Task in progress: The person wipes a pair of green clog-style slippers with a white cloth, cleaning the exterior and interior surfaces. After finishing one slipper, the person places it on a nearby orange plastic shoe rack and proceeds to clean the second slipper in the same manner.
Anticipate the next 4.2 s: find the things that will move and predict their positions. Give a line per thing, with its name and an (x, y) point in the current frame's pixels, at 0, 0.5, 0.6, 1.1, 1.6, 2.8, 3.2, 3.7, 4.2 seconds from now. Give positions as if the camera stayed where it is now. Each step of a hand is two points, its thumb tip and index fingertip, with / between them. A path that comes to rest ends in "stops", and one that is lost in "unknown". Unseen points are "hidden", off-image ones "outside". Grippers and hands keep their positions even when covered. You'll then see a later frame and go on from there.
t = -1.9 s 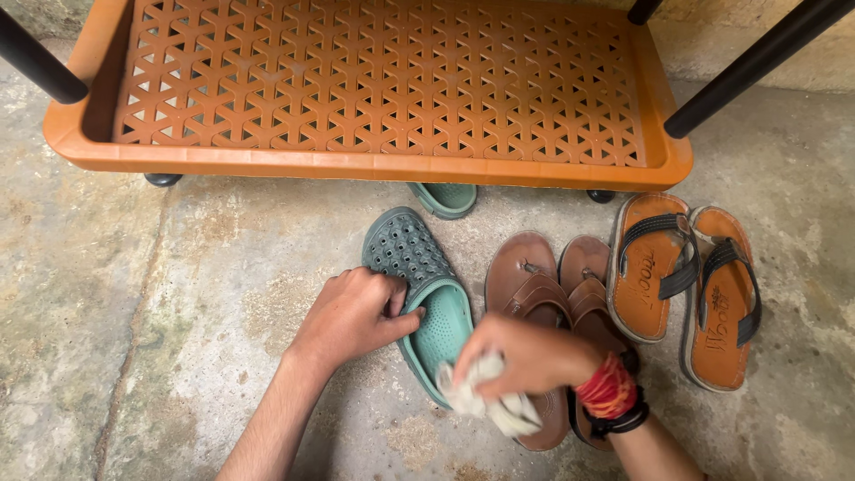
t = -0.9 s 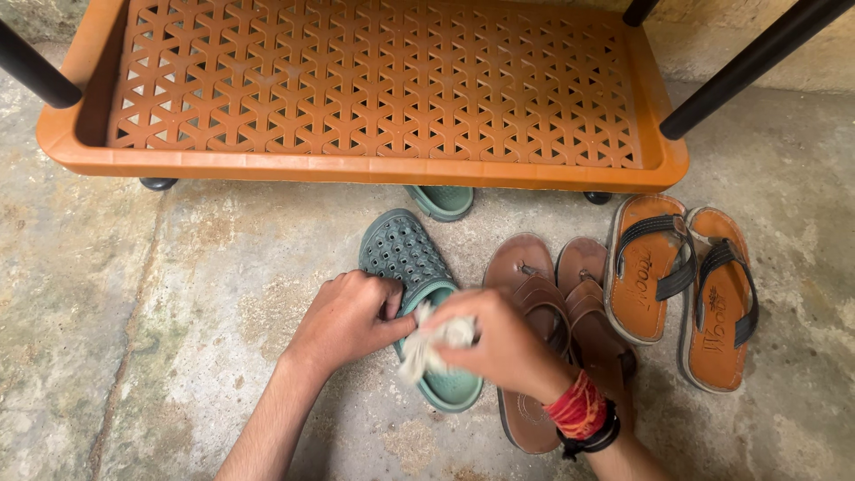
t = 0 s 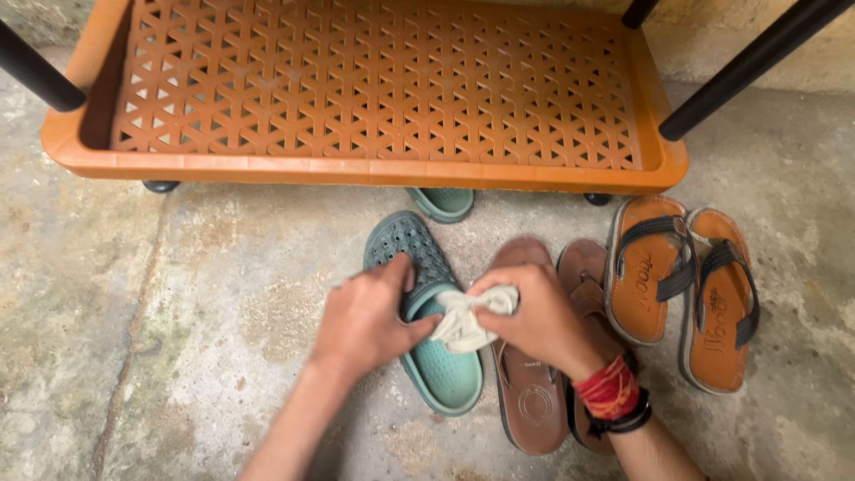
green perforated clog: (423, 306) (407, 291) (391, 305) (373, 283) (373, 287) (393, 366) (385, 365) (385, 356) (400, 337)
white cloth: (470, 318) (487, 276) (492, 358) (482, 330) (483, 326) (442, 402) (452, 318) (472, 284) (495, 241)
left hand: (425, 315)/(406, 284) (373, 277)/(371, 244) (364, 276)/(356, 240) (364, 268)/(347, 250) (376, 331)/(381, 302) (416, 337)/(378, 323) (412, 328)/(410, 330) (410, 314)/(391, 321) (411, 292)/(414, 306)
right hand: (476, 318)/(469, 301) (494, 292)/(486, 275) (495, 372)/(480, 357) (482, 338)/(468, 321) (491, 334)/(478, 317) (467, 390)/(451, 377) (455, 332)/(444, 314) (474, 302)/(466, 282) (495, 266)/(487, 249)

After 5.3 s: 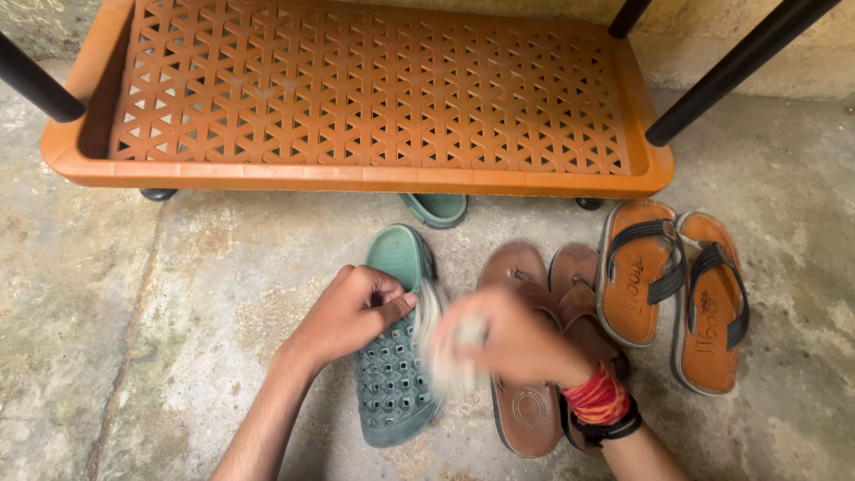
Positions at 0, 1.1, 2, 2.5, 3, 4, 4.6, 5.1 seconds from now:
green perforated clog: (398, 337) (405, 335) (405, 336) (403, 335) (393, 331) (376, 292) (377, 298) (385, 316)
white cloth: (448, 343) (451, 441) (447, 324) (432, 351) (468, 322) (480, 301) (465, 364) (478, 285)
left hand: (413, 301)/(379, 325) (414, 316)/(382, 333) (406, 309)/(397, 324) (408, 329)/(386, 336) (407, 313)/(376, 320) (399, 288)/(372, 286) (391, 287)/(362, 314) (401, 288)/(395, 298)
right hand: (448, 355)/(437, 343) (456, 440)/(438, 435) (444, 351)/(436, 337) (441, 371)/(433, 358) (458, 337)/(456, 326) (478, 325)/(464, 309) (468, 372)/(452, 359) (471, 301)/(467, 282)

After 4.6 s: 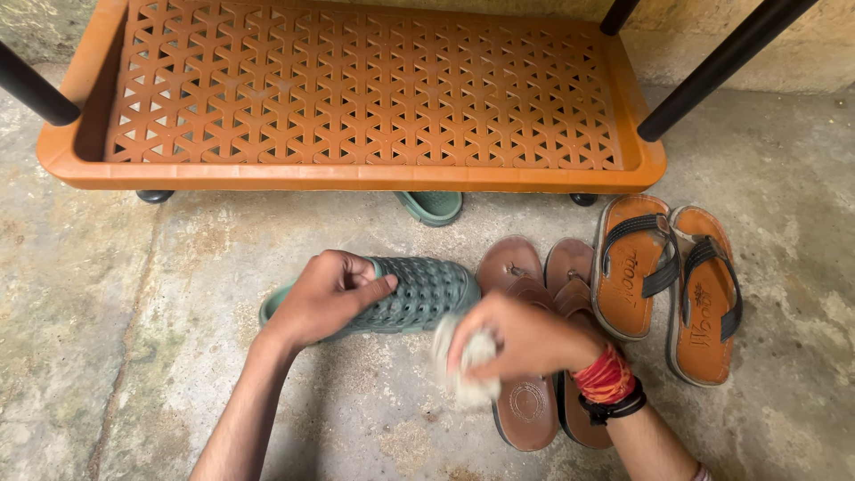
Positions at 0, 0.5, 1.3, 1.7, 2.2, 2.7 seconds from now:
green perforated clog: (378, 297) (386, 315) (397, 293) (405, 290) (401, 311) (408, 299)
white cloth: (465, 361) (477, 282) (418, 333) (411, 341) (439, 292) (500, 244)
left hand: (391, 286)/(363, 313) (401, 286)/(396, 296) (389, 261)/(396, 270) (398, 265)/(402, 277) (409, 271)/(414, 280) (404, 264)/(411, 275)
right hand: (469, 369)/(453, 356) (471, 298)/(466, 280) (431, 330)/(415, 301) (415, 348)/(400, 314) (432, 313)/(425, 285) (497, 256)/(503, 231)

